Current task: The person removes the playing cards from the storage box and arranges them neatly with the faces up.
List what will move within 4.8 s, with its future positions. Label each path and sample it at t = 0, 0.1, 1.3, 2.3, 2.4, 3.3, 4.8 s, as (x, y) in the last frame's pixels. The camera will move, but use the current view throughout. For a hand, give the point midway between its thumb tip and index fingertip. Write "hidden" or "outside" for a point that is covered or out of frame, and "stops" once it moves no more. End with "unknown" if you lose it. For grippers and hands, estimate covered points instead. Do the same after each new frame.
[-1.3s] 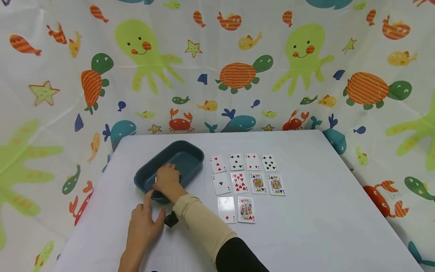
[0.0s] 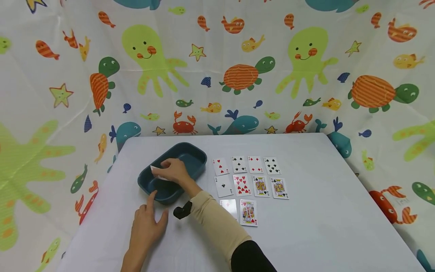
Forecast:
red diamond face card: (158, 173) (158, 172) (182, 185) (239, 209) (244, 210) (268, 219) (267, 214)
right hand: (152, 169) (152, 168) (174, 184) (232, 210) (238, 212) (261, 221) (255, 208)

